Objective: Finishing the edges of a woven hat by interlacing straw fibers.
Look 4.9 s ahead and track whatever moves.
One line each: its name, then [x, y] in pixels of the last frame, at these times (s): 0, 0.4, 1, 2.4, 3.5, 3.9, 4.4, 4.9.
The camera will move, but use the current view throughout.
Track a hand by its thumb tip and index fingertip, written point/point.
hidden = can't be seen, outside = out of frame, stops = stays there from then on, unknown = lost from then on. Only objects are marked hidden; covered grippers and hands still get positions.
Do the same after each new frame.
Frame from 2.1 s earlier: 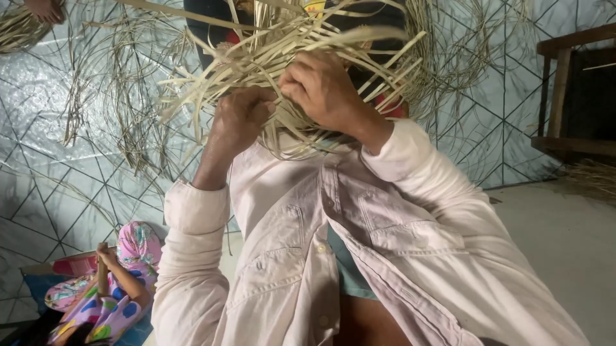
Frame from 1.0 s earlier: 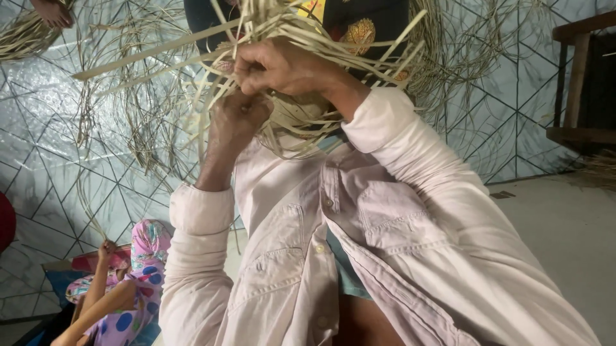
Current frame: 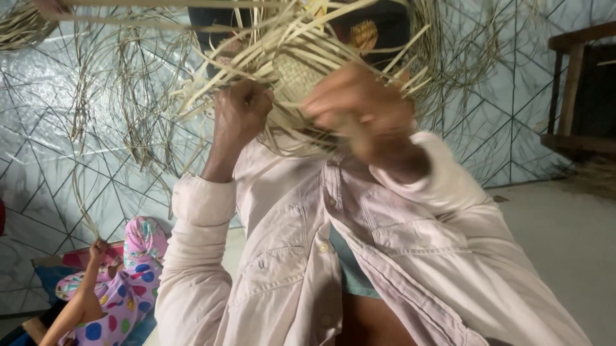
partly woven straw hat: [294, 75] [304, 80] [307, 89] [305, 88] [302, 81] [304, 78] [304, 84] [307, 88]
left hand: [264, 94]/[270, 103] [275, 96]/[274, 98] [293, 102]/[291, 101] [280, 89]/[278, 90] [280, 92]/[274, 93] [284, 91]/[282, 98] [284, 86]/[281, 94] [295, 92]/[289, 101]
right hand: [319, 116]/[311, 116] [298, 111]/[315, 124] [282, 77]/[286, 89] [271, 67]/[277, 60] [298, 115]/[314, 108] [289, 94]/[320, 106] [300, 77]/[297, 89] [284, 55]/[281, 64]

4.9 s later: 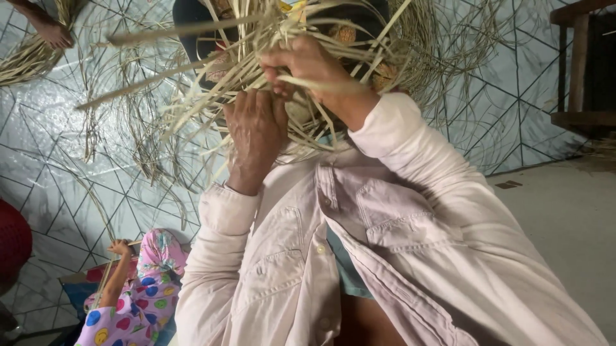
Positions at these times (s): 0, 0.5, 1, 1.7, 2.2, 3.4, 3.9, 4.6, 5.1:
partly woven straw hat: [291, 88] [283, 82] [287, 82] [290, 84] [286, 72] [297, 61] [290, 57] [267, 45] [283, 69]
left hand: [279, 94]/[275, 104] [273, 87]/[266, 73] [143, 6]/[146, 8] [270, 102]/[263, 102] [260, 73]/[253, 73] outside [311, 17]/[300, 4] [235, 42]/[232, 36] [191, 132]/[193, 126]
right hand: [264, 58]/[262, 68] [278, 132]/[284, 109] [301, 106]/[276, 124] [363, 128]/[357, 123] [573, 228]/[523, 123] [324, 62]/[314, 56] [347, 51]/[338, 53] [330, 89]/[322, 85] [304, 137]/[300, 135]

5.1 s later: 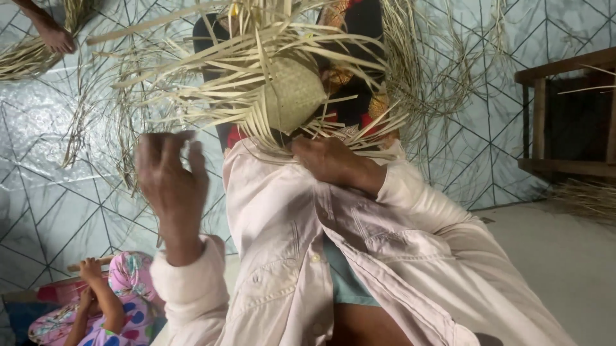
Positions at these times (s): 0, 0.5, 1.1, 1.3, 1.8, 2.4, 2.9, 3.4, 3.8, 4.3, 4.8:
partly woven straw hat: [287, 92] [293, 100] [265, 76] [265, 52] [293, 108] [288, 107] [289, 107] [285, 108] [286, 109] stops
left hand: [197, 139]/[198, 134] [273, 98]/[267, 97] [236, 79]/[231, 81] [227, 57]/[215, 56] [282, 122]/[279, 113] [281, 121]/[275, 120] [278, 113]/[273, 117] [265, 104]/[254, 97] [271, 108]/[269, 116] [268, 105]/[268, 110] [274, 100]/[262, 112]
right hand: [300, 155]/[296, 153] [288, 169]/[285, 159] [308, 124]/[297, 107] [334, 76]/[334, 80] [309, 131]/[300, 121] [295, 105]/[284, 102] [293, 103]/[290, 101] [296, 100]/[284, 101] [293, 99]/[287, 105] [294, 98]/[287, 96] [277, 104]/[276, 100]

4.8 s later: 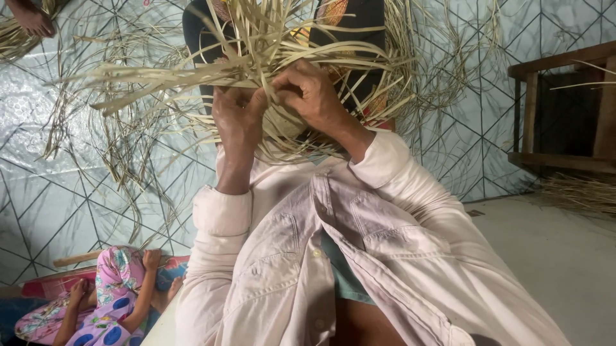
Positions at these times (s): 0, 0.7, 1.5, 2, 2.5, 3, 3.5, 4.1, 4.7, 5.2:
partly woven straw hat: [284, 104] [288, 102] [299, 103] [289, 99] [283, 100] [280, 104] [280, 106] [278, 108] [284, 116] [288, 117]
left hand: [271, 90]/[258, 103] [286, 100]/[276, 98] [280, 107]/[263, 113] [260, 114]/[263, 106] [253, 113]/[260, 107] [254, 110]/[260, 111] [255, 123]/[259, 116] [253, 127]/[258, 121] [261, 134]/[261, 133] [264, 133]/[264, 126]
right hand: [275, 95]/[274, 90] [284, 84]/[285, 86] [226, 184]/[227, 186] [290, 105]/[289, 99] [279, 121]/[290, 116] [267, 110]/[291, 111] [265, 125]/[292, 120] [271, 121]/[295, 125] [295, 137]/[306, 138] [282, 120]/[276, 119]

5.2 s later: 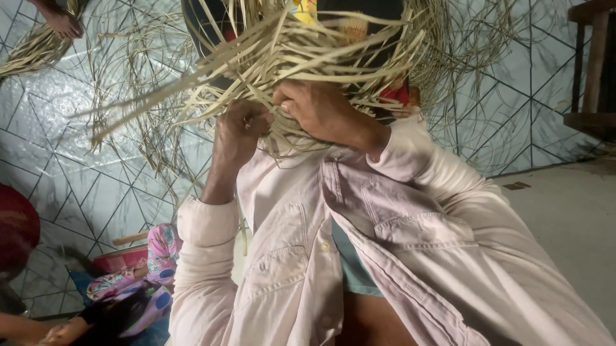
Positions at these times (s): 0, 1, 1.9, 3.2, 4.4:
partly woven straw hat: [291, 101] [291, 98] [286, 93] [290, 95] [287, 88]
left hand: [269, 121]/[268, 114] [260, 121]/[260, 116] [255, 114]/[263, 109] [267, 103]/[268, 106] [273, 101]/[272, 101]
right hand: [283, 106]/[278, 106] [260, 104]/[261, 101] [305, 93]/[297, 92] [271, 81]/[268, 83] [298, 116]/[292, 98]

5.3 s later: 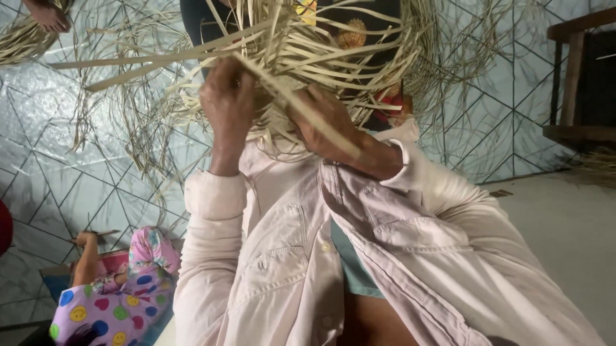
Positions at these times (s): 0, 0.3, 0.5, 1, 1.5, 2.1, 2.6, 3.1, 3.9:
partly woven straw hat: [284, 91] [282, 94] [287, 90] [291, 91] [296, 85] [293, 87] stops
left hand: [248, 66]/[252, 72] [259, 86]/[254, 105] [284, 102]/[276, 103] [283, 99]/[281, 97] [282, 100]/[275, 107] [262, 96]/[261, 100] [262, 119]/[259, 90] [268, 100]/[268, 95] [275, 89]/[269, 101]
right hand: [286, 112]/[283, 102] [283, 119]/[293, 114] [293, 99]/[290, 95] [283, 79]/[289, 86] [257, 125]/[261, 124] [296, 86]/[280, 82] [286, 86]/[282, 89] [294, 86]/[287, 84] [292, 92]/[284, 90]

